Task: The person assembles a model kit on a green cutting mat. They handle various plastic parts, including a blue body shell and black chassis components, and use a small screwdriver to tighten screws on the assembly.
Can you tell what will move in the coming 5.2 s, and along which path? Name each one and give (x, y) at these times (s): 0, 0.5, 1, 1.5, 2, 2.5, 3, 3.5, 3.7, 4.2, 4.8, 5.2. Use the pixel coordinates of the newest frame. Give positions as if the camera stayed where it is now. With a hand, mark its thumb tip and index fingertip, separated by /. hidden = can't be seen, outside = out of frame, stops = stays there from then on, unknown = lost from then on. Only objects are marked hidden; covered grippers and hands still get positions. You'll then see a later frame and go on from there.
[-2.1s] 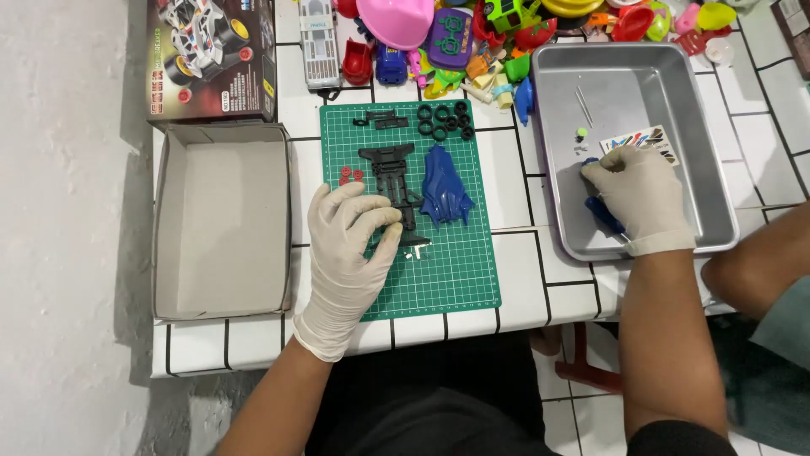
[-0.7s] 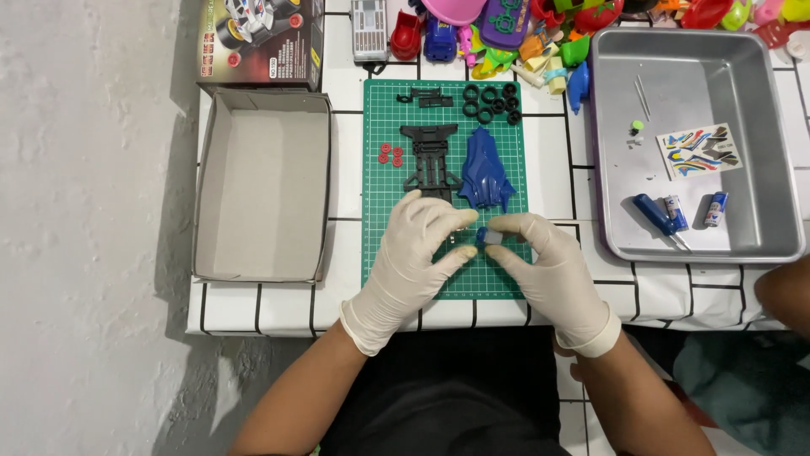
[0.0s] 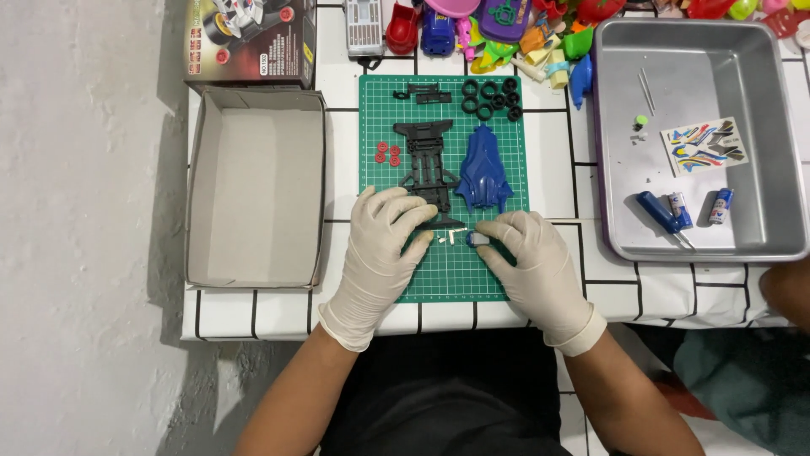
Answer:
small green gear: (642, 120) (642, 120) (642, 120) hidden hidden hidden hidden hidden hidden hidden (417, 242) (420, 243)
left hand: (435, 227)/(436, 209) (427, 225)/(436, 215) (428, 223)/(438, 207) (652, 108)/(655, 117) (642, 101)/(646, 114) (632, 111)/(637, 96) (424, 231)/(422, 232) (419, 238)/(414, 232) (419, 246)/(413, 238) (409, 236)/(412, 228) stops
right hand: (478, 247)/(477, 228) (484, 246)/(481, 225) (488, 252)/(488, 222) (675, 139)/(669, 133) (642, 144)/(645, 145) (655, 142)/(662, 127) (457, 247)/(459, 243) (436, 249)/(438, 238) (442, 248)/(443, 237) (431, 241)/(435, 239) (432, 245)/(432, 240) (657, 147)/(650, 133)

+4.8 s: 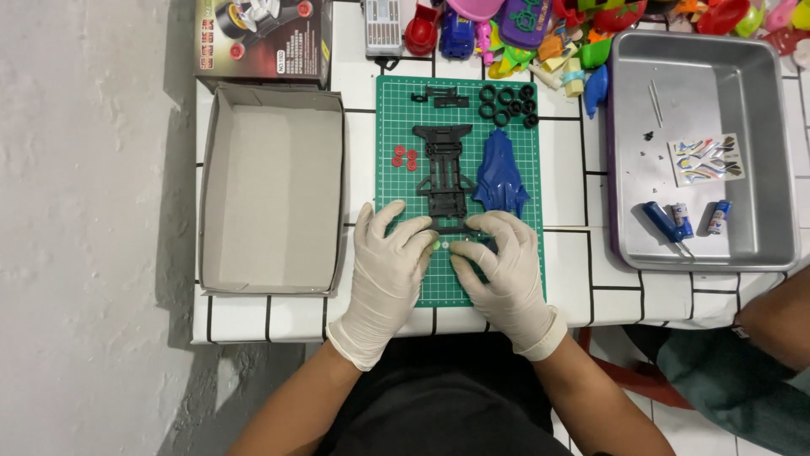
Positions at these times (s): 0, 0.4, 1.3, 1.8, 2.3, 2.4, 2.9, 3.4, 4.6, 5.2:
tiny black plastic piece: (648, 136) (648, 136) (635, 104) (453, 117) stops
left hand: (436, 240)/(434, 232) (436, 239)/(435, 230) (422, 231)/(437, 225) (406, 234)/(423, 214) (418, 229)/(430, 219) (423, 228)/(433, 219) (433, 231)/(443, 223) (434, 234)/(444, 225) (430, 237)/(441, 224) (429, 238)/(440, 225)
right hand: (452, 249)/(454, 245) (673, 160)/(667, 146) (645, 110)/(638, 101) (455, 116)/(456, 116) (589, 114)/(581, 97) (655, 131)/(649, 115) (683, 200)/(671, 191) (672, 193)/(663, 197) (665, 151)/(657, 159) (656, 157)/(651, 168)

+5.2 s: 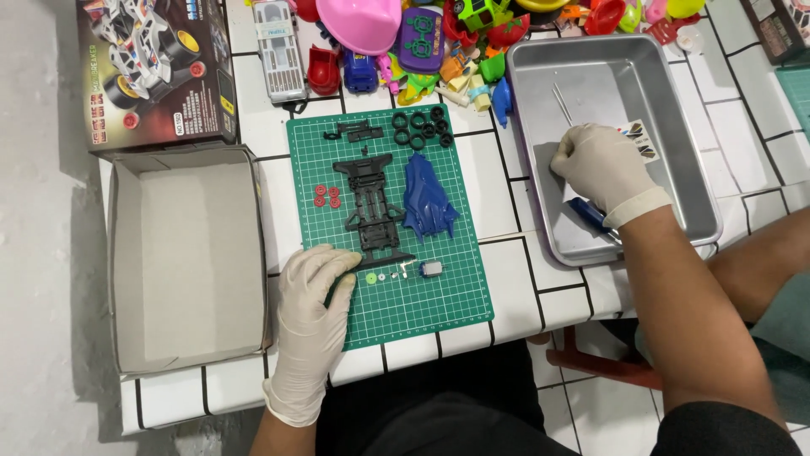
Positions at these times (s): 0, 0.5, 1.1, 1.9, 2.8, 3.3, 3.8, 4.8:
left hand: (349, 273)/(358, 257) (348, 274)/(355, 259) (330, 286)/(308, 252) (360, 301)/(298, 258) (357, 302)/(296, 258) (357, 300)/(295, 254) (366, 286)/(298, 245) (350, 295)/(317, 252)
right hand: (568, 152)/(568, 163) (564, 161)/(566, 164) (433, 192)/(441, 188) (316, 235)/(322, 229) (309, 238)/(313, 234) (314, 233)/(321, 233) (355, 226)/(358, 223) (398, 197)/(393, 194)

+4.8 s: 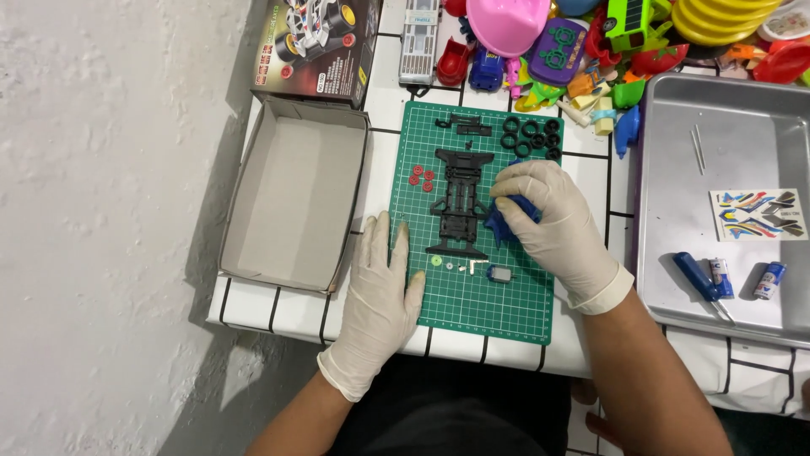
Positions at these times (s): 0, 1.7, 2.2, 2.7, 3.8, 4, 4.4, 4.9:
blue AA battery: (720, 277) (720, 277) (720, 277) hidden (807, 313) outside stops
left hand: (420, 275)/(403, 227) (453, 444)/(486, 425) unknown
right hand: (495, 198)/(491, 194) (510, 187)/(504, 187) (512, 179)/(505, 181) (661, 233)/(648, 210) outside outside (709, 238)/(724, 194) (754, 214)/(778, 193)

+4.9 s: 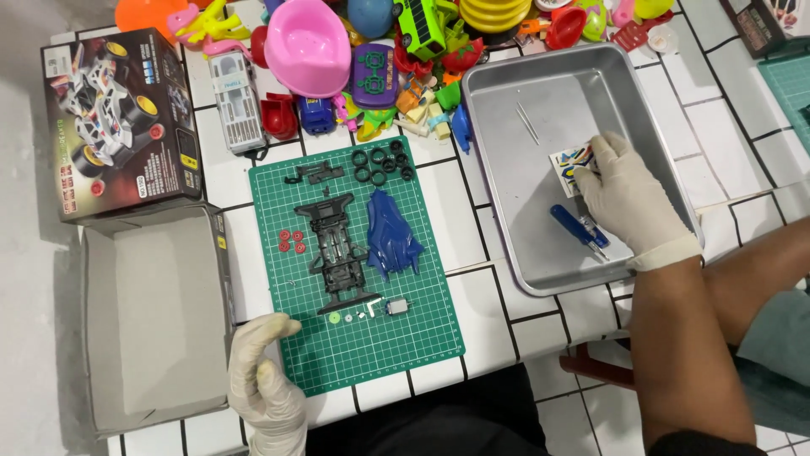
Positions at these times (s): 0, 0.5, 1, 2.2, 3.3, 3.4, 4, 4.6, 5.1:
thin metal axle rod: (526, 123) (526, 123) hidden (394, 296) (348, 326) (348, 328) (317, 375) (301, 319) (288, 310)
left hand: (263, 361)/(282, 324) (260, 365)/(278, 330) (252, 369)/(273, 332) (372, 361)/(362, 328) (334, 343)/(314, 310) (336, 345)/(317, 312) (301, 381)/(282, 361) (252, 390)/(227, 348) (286, 363)/(264, 320)
right hand: (581, 170)/(593, 144) (533, 131)/(540, 136) (533, 124)/(546, 116) (392, 326)/(390, 331) (348, 403)/(349, 389) (347, 401)/(348, 389) (322, 415)/(323, 408) (316, 354)/(320, 359) (299, 336)/(303, 340)

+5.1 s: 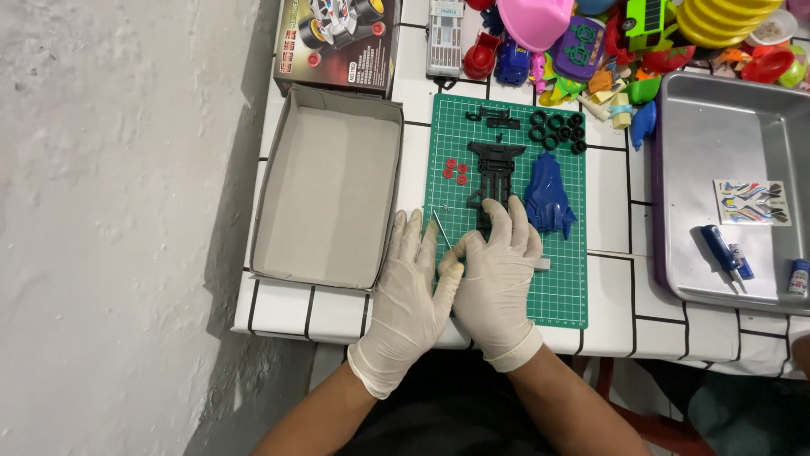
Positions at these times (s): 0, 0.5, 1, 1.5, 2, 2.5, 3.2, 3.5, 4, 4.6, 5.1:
thin metal axle rod: (443, 232) (443, 230) (445, 227) (443, 226) (442, 230) (450, 239) (446, 235) (446, 242) (462, 265) (462, 265) hidden
left hand: (459, 271)/(435, 229) (472, 269)/(439, 224) (474, 271)/(441, 224) (473, 283)/(438, 236) (471, 285)/(436, 240) (464, 285)/(435, 249) (464, 286)/(440, 255) (464, 285)/(439, 253) (459, 285)/(438, 253) (532, 267)/(523, 223) (567, 132)/(565, 129)
right hand: (453, 258)/(463, 260) (445, 260)/(460, 261) (433, 275)/(447, 252) (438, 280)/(438, 241) (441, 280)/(438, 244) (452, 283)/(452, 246) (448, 289)/(442, 251) (448, 289)/(441, 253) (453, 285)/(451, 251) (715, 204)/(701, 207) (607, 127)/(612, 118)

